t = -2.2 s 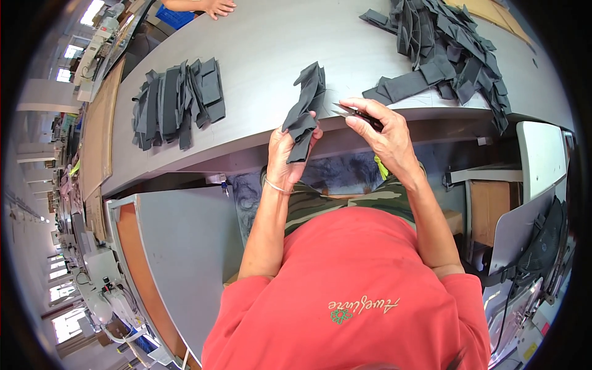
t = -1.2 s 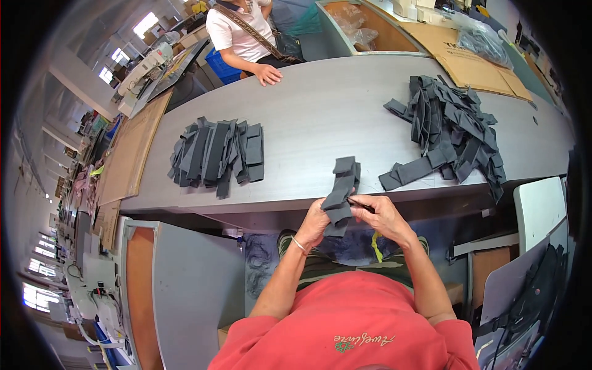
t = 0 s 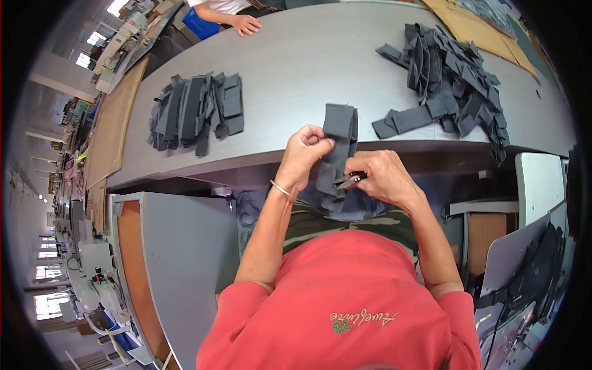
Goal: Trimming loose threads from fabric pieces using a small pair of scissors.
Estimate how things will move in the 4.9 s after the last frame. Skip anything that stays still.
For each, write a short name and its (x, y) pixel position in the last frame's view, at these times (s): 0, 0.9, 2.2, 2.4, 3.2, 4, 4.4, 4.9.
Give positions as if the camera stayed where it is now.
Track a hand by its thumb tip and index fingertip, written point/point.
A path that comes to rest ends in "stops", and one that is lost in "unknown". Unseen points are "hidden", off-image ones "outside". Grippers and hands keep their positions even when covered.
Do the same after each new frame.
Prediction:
dark gray fabric strip: (337, 154) (328, 157) (350, 137) stops
small black thread snips with neon ribbon: (352, 179) (351, 173) (370, 123) (370, 123) (369, 125) hidden hidden hidden
left hand: (334, 143)/(326, 135) (337, 140)/(331, 136) (352, 116)/(349, 123) (352, 115)/(349, 122) (354, 116)/(351, 122) (347, 115)/(347, 124) stops
right hand: (356, 181)/(352, 173) (351, 181)/(344, 169) (373, 123)/(370, 117) (372, 124)/(370, 118) (373, 124)/(370, 119) (361, 133)/(358, 128) (357, 131)/(359, 128) (353, 131)/(359, 129)

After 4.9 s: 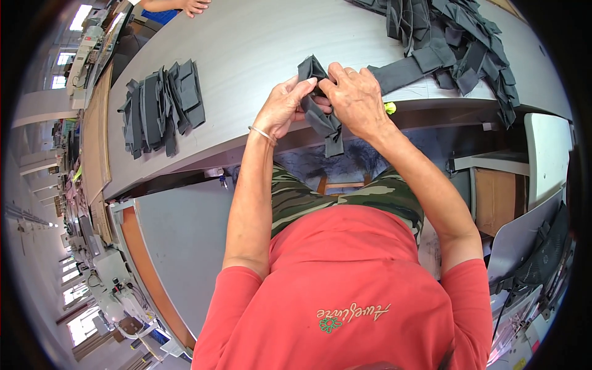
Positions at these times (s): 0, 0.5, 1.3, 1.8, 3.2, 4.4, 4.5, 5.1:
dark gray fabric strip: (320, 105) (317, 104) (324, 124) (316, 104) (308, 114) (296, 110) (297, 111) (301, 116)
small black thread snips with neon ribbon: hidden (367, 108) (364, 96) (351, 102) (340, 118) (336, 132) (334, 132) (338, 136)
left hand: (314, 79)/(317, 86) (318, 80)/(315, 82) (323, 137)/(283, 78) (329, 154)/(334, 106) (311, 127)/(306, 104) (303, 125)/(297, 107) (304, 127)/(298, 107) (308, 127)/(302, 109)
right hand: (324, 94)/(332, 90) (345, 108)/(342, 95) (349, 101)/(344, 101) (332, 115)/(329, 101) (321, 124)/(317, 121) (335, 136)/(332, 125) stops

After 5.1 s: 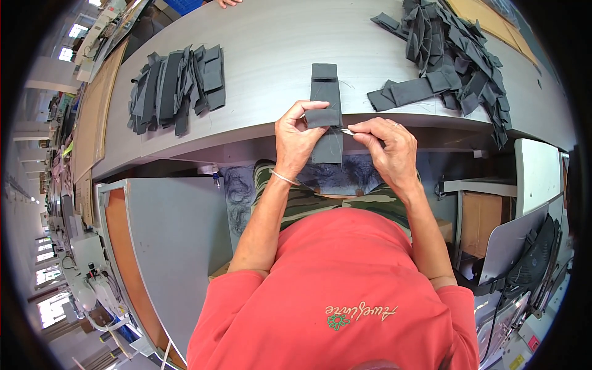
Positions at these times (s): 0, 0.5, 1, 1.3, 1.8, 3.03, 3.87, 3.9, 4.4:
dark gray fabric strip: (326, 113) (325, 114) (320, 106) (338, 114) (335, 117) (344, 116) (332, 121) (332, 121) (322, 103)
small black thread snips with neon ribbon: (358, 135) (353, 146) (365, 133) (361, 127) (365, 103) (377, 86) (361, 130) (361, 131) (368, 119)
left hand: (330, 125)/(328, 107) (330, 121)/(327, 104) (324, 120)/(322, 98) (347, 140)/(337, 96) (336, 126)/(335, 108) (348, 127)/(348, 112) (327, 112)/(331, 114) (328, 113)/(332, 112) (322, 123)/(325, 106)
right hand: (356, 136)/(355, 128) (335, 158)/(333, 135) (346, 142)/(349, 115) (350, 130)/(348, 115) (348, 104)/(346, 100) (359, 92)/(364, 101) (346, 137)/(339, 117) (346, 140)/(338, 119) (365, 122)/(357, 108)

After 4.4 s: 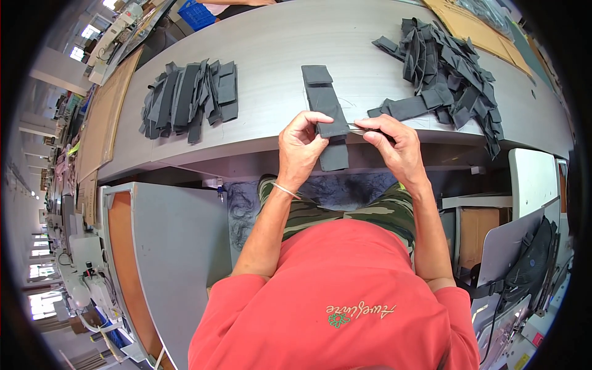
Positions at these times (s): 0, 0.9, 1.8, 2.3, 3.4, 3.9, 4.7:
dark gray fabric strip: (327, 117) (327, 119) (334, 114) (338, 115) (362, 141) (356, 151) (333, 199)
small black thread snips with neon ribbon: (368, 131) (357, 150) (359, 120) (354, 125) (387, 103) (400, 100) (353, 142)
left hand: (327, 136)/(330, 121) (325, 124)/(310, 109) (335, 134)/(333, 120) (340, 140)/(335, 125) (356, 171)/(349, 155) (341, 173)/(335, 173) (329, 157)/(307, 176)
right hand: (366, 134)/(359, 122) (344, 158)/(345, 150) (356, 124)/(356, 114) (349, 129)/(350, 119) (372, 103)/(377, 88) (375, 96)/(375, 101) (338, 147)/(336, 141)

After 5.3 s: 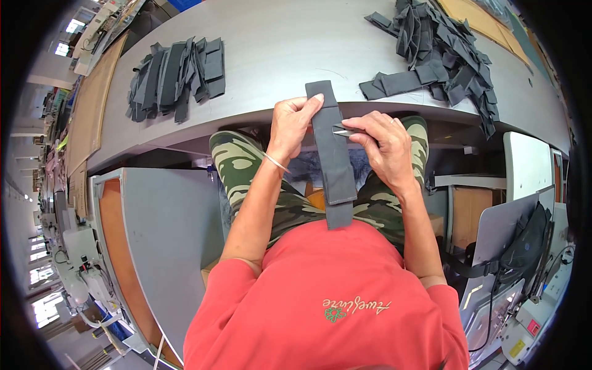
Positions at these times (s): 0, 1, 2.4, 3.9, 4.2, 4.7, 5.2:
dark gray fabric strip: (332, 154) (341, 136) (330, 106) (334, 86) (333, 89) (343, 94) (351, 90)
small black thread snips with neon ribbon: (352, 131) (345, 114) (335, 111) (363, 81) (368, 88) (372, 90) (387, 80)
left hand: (320, 96)/(322, 115) (330, 80)/(316, 106) (311, 65)/(316, 75) (314, 63)/(320, 64) (323, 66)/(317, 53) (344, 88)/(333, 77) (354, 105)/(351, 86)
right hand: (352, 135)/(350, 123) (344, 118)/(343, 106) (325, 125)/(330, 81) (344, 82)/(340, 77) (354, 91)/(351, 68) (353, 91)/(350, 88) (371, 78)/(372, 83)

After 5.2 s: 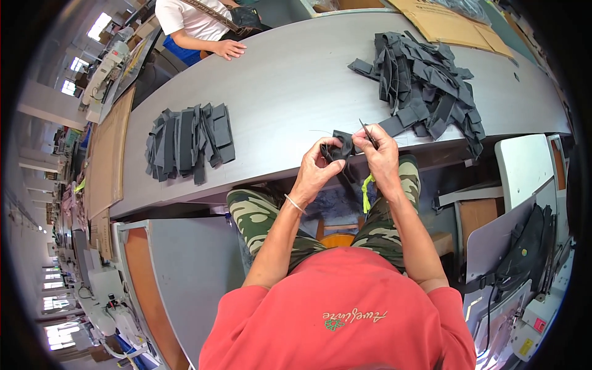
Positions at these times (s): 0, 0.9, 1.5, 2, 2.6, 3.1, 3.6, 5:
dark gray fabric strip: (339, 151) (324, 151) (327, 153) (332, 156) (325, 151) (328, 153) (328, 153) (338, 148)
small black thread snips with neon ribbon: (369, 136) (349, 135) (350, 139) (350, 142) (355, 154) (352, 154) (334, 155) (371, 143)
left hand: (343, 164)/(339, 146) (332, 160)/(319, 138) (333, 164)/(322, 143) (334, 170)/(326, 152) (333, 159)/(324, 131) (335, 165)/(328, 133) (336, 166)/(329, 133) (331, 157)/(322, 141)
right hand: (355, 138)/(356, 141) (351, 139)/(346, 129) (351, 142)/(347, 134) (351, 139)/(346, 133) (358, 158)/(352, 146) (356, 158)/(352, 151) (341, 159)/(337, 148) (357, 143)/(349, 135)

